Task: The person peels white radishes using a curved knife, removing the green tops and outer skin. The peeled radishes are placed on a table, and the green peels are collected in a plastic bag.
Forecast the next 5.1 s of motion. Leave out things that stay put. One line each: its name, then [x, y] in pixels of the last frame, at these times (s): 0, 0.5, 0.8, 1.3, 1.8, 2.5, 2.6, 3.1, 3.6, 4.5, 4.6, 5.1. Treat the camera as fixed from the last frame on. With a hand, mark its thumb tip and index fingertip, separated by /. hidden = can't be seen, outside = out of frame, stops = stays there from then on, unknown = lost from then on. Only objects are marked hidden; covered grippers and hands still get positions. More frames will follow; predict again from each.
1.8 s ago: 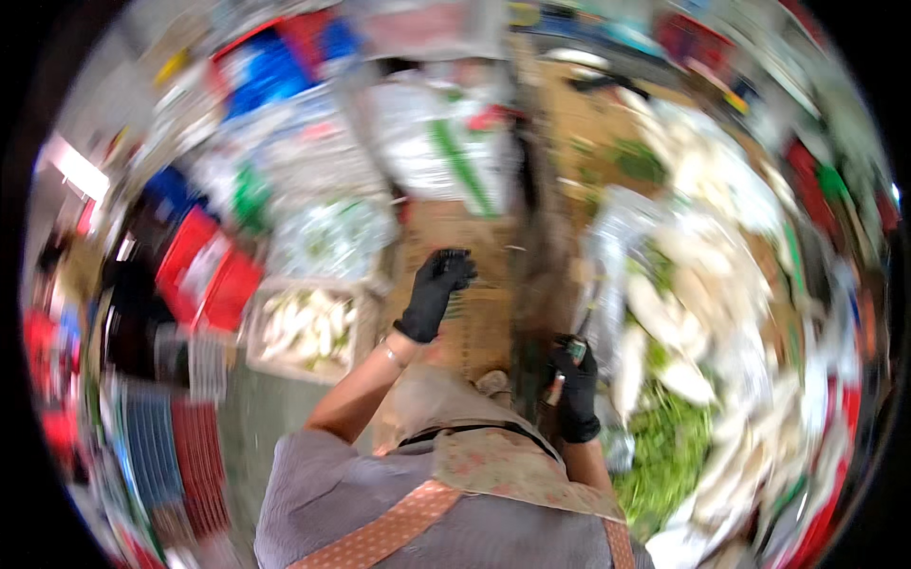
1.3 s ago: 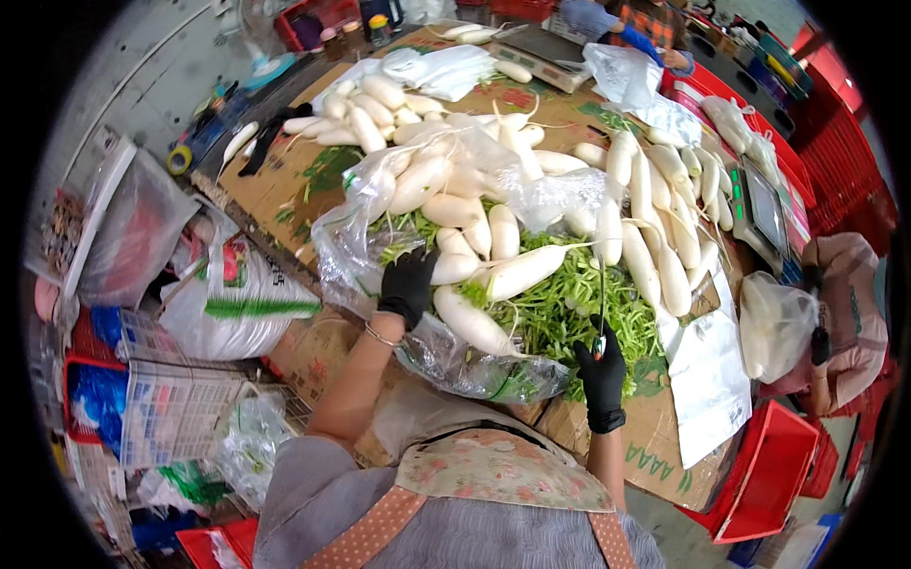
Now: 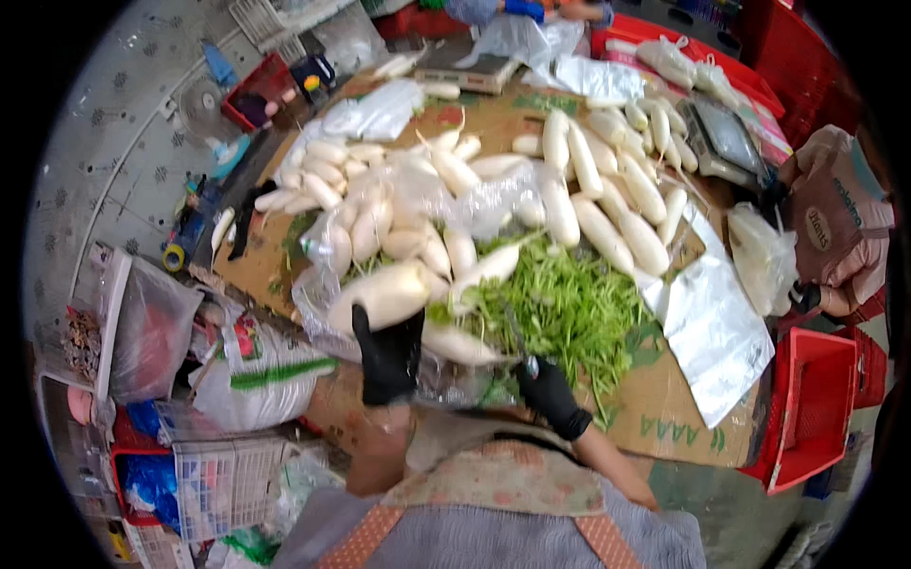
curved knife: [518, 341] [569, 350] [658, 184] [529, 296] [497, 320] [502, 334] [506, 316] [560, 310] [616, 372] [474, 334] [473, 326] [522, 346]
white radish: [382, 297] [578, 270] [647, 168] hidden hidden hidden hidden hidden hidden hidden hidden hidden
white radish: [455, 344] [455, 344] [451, 347] [386, 293] [400, 314] [391, 302] [382, 285] [500, 295] [612, 329] hidden hidden hidden
white radish: [487, 275] [487, 275] [487, 275] [487, 275] [487, 275] [487, 275] [487, 275] [478, 273] [471, 272] [414, 323] [427, 329] [401, 314]
left hand: [358, 303]/[390, 280] [525, 363]/[524, 326] [435, 346]/[447, 328] [404, 299]/[380, 277] [380, 312]/[407, 294] [362, 301]/[384, 281] [342, 286]/[375, 268] [450, 292]/[452, 265] [474, 298]/[459, 259] [416, 314]/[432, 304] [423, 317]/[441, 308] [381, 310]/[405, 292]
right hand: [517, 364]/[524, 358] [564, 321]/[556, 316] [630, 205]/[628, 198] [540, 330]/[543, 305] [504, 349]/[509, 335] [500, 364]/[509, 361] [502, 352]/[504, 361] [539, 343]/[523, 340] [613, 363]/[597, 369] [499, 368]/[506, 351] [496, 365]/[501, 349] [519, 370]/[526, 355]

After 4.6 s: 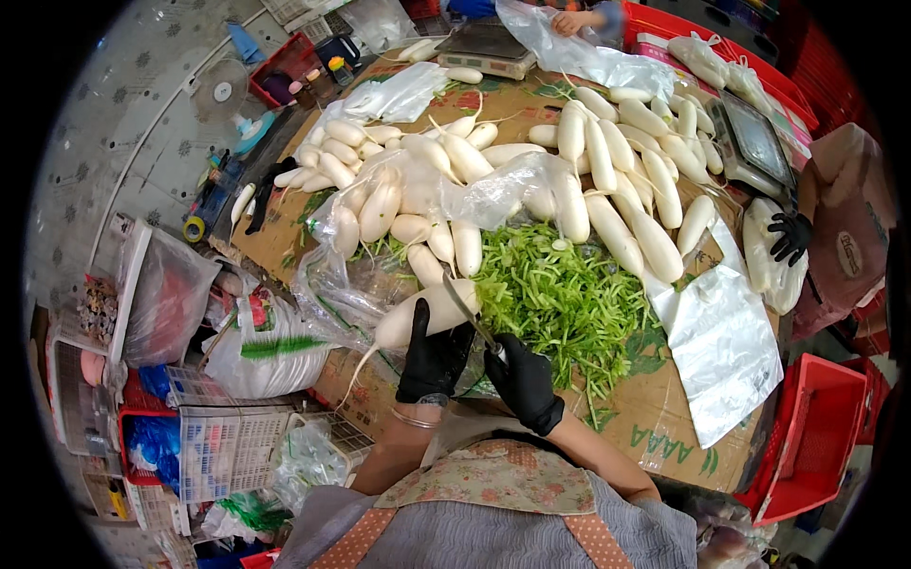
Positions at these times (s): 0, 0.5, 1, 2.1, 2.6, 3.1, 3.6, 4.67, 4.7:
curved knife: [471, 316] [523, 340] [607, 266] [568, 318] [505, 308] [564, 319] [617, 302] [535, 297] [531, 296]
white radish: [424, 314] [398, 296] [578, 243] hidden hidden hidden hidden hidden hidden
white radish: [467, 246] [467, 246] [459, 247] [454, 242] [460, 307] [442, 293] hidden hidden hidden
white radish: [411, 229] [411, 229] [411, 229] [411, 229] [411, 229] [411, 229] [412, 230] [455, 303] [456, 304]
left hand: [420, 302]/[441, 294] [379, 292]/[406, 275] [462, 267]/[449, 255] [448, 227]/[464, 229] [477, 338]/[461, 292] [453, 314]/[444, 274] [417, 222]/[406, 224] [446, 300]/[466, 300] [451, 298]/[471, 298]
right hand: [489, 358]/[496, 342] [517, 364]/[526, 350] [588, 275]/[583, 281] [550, 358]/[550, 346] [530, 341]/[533, 319] [573, 347]/[580, 332] [604, 335]/[601, 339] [539, 341]/[542, 338] [535, 342]/[538, 338]

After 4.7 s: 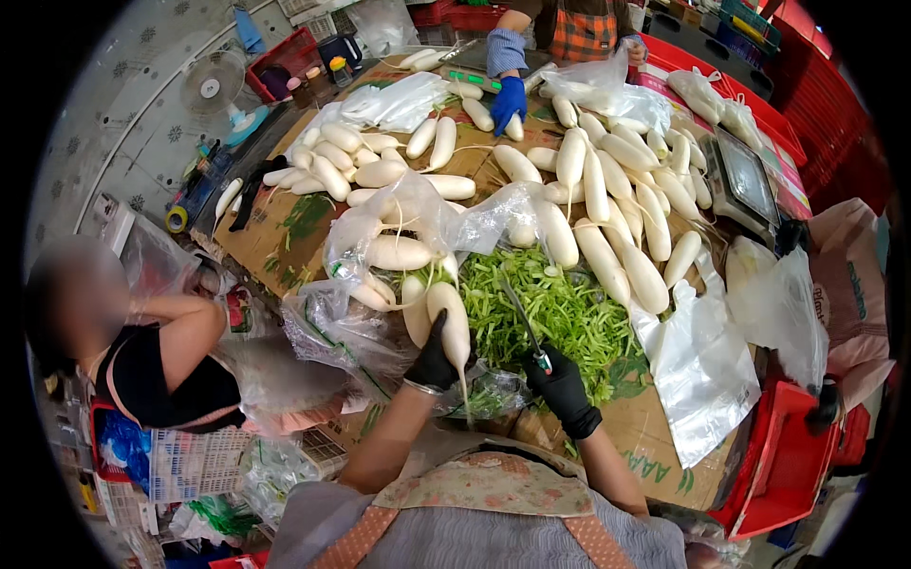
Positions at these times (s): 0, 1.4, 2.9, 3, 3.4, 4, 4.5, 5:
curved knife: [525, 321] [555, 320] [476, 318] [469, 314] [530, 318] [518, 332] [512, 328] [507, 334]
white radish: [448, 323] [467, 205] hidden hidden hidden hidden hidden hidden
white radish: [399, 253] hidden [408, 315] [406, 318] [425, 195] [485, 171] stops
white radish: hidden hidden hidden hidden hidden [382, 296] [388, 423] hidden
left hand: [444, 317]/[463, 318] [454, 246]/[449, 221] [377, 323]/[403, 305] [372, 325]/[401, 307] [389, 188]/[406, 181] [382, 289]/[382, 283] [386, 465]/[399, 452] [354, 422]/[348, 401]
right hand: [527, 366]/[530, 363] [546, 356]/[546, 362] [478, 354]/[487, 340] [478, 354]/[487, 338] [522, 359]/[519, 359] [516, 374]/[508, 374] [513, 370]/[506, 373] [509, 376]/[501, 377]

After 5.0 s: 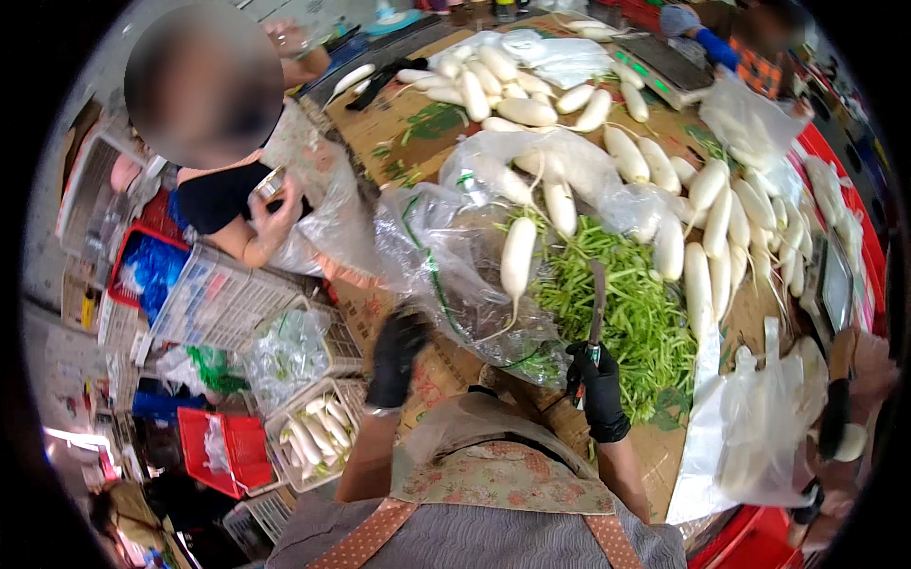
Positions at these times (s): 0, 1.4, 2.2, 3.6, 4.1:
curved knife: [596, 313] [607, 320] [643, 326] [656, 329] [630, 329]
white radish: [517, 256] [506, 290] hidden hidden hidden
white radish: [559, 203] [559, 203] [545, 195] [626, 204] hidden
left hand: [406, 332]/[408, 309] [497, 308]/[505, 284] [567, 206]/[536, 186] [605, 221]/[610, 196] [540, 201]/[522, 185]
right hand: [580, 353]/[571, 351] [595, 362]/[605, 357] [617, 355]/[611, 357] [629, 354]/[624, 360] [607, 359]/[605, 360]

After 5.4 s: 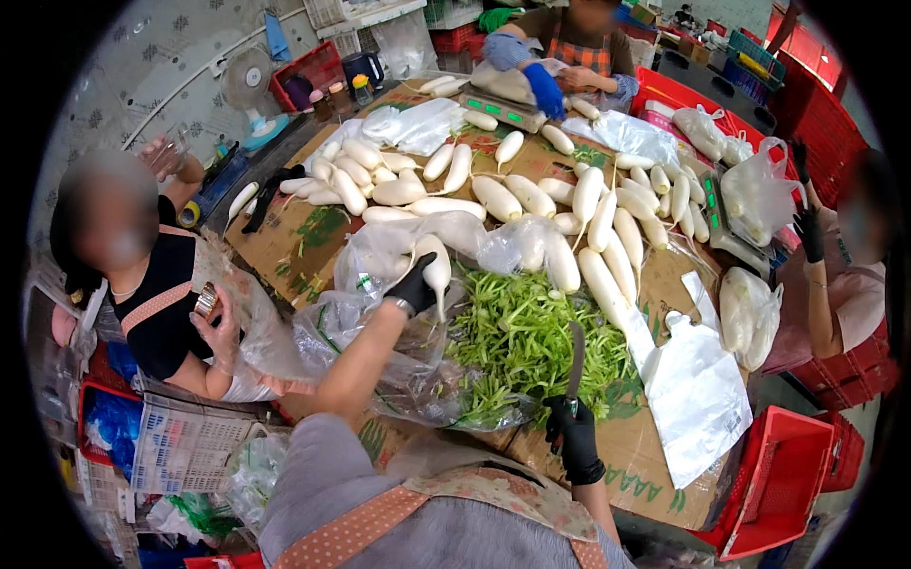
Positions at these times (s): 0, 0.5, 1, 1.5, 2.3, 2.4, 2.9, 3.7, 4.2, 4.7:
curved knife: [576, 367] [503, 365] [512, 375] [582, 339] [563, 343] [562, 344] [513, 348] [479, 390] [552, 343] [538, 342]
white radish: [431, 265] [461, 367] [455, 393] [456, 332] [496, 162] [496, 162] [496, 162] [496, 162] hidden hidden
white radish: hidden hidden hidden hidden hidden [387, 254] [373, 300] [375, 331] [482, 168] [486, 154]
left hand: [432, 253]/[445, 262] [460, 406]/[449, 360] [454, 436]/[440, 379] [463, 346]/[461, 327] [400, 274]/[397, 254] [400, 266]/[393, 245] [388, 312]/[366, 266] [348, 338]/[379, 317] [476, 271]/[489, 275] [426, 251]/[428, 238]
right hand: [555, 401]/[549, 404] [522, 393]/[528, 382] [525, 394]/[528, 378] [569, 372]/[569, 377] [548, 378]/[549, 382] [549, 379]/[550, 383] [510, 383]/[512, 386] [478, 415]/[484, 401] [538, 379]/[538, 385] [528, 380]/[525, 378]

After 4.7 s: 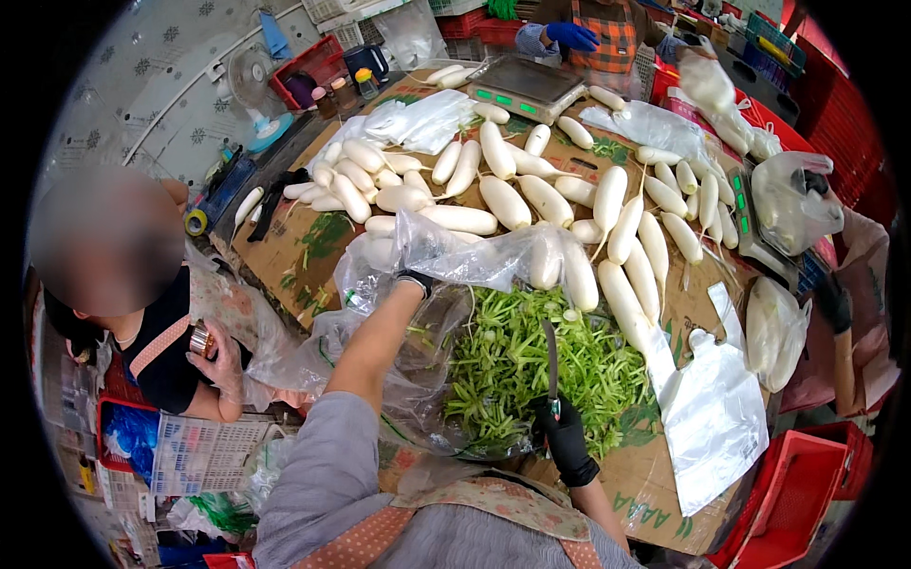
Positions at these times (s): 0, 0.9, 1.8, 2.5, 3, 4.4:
curved knife: [552, 367] [507, 377] [601, 381] [604, 384] [593, 388] [631, 427]
long white radish: [413, 256] [431, 376] [486, 369] [508, 250] [543, 356] [574, 440]
left hand: [439, 257]/[441, 242] [389, 382]/[412, 368] [461, 345]/[468, 340] [484, 239]/[513, 247] [543, 341]/[556, 330] [572, 443]/[584, 420]
right hand: [540, 409]/[537, 405] [503, 417]/[514, 404] [576, 416]/[572, 414] [577, 420]/[575, 413] [555, 408]/[595, 339] [585, 449]/[592, 430]

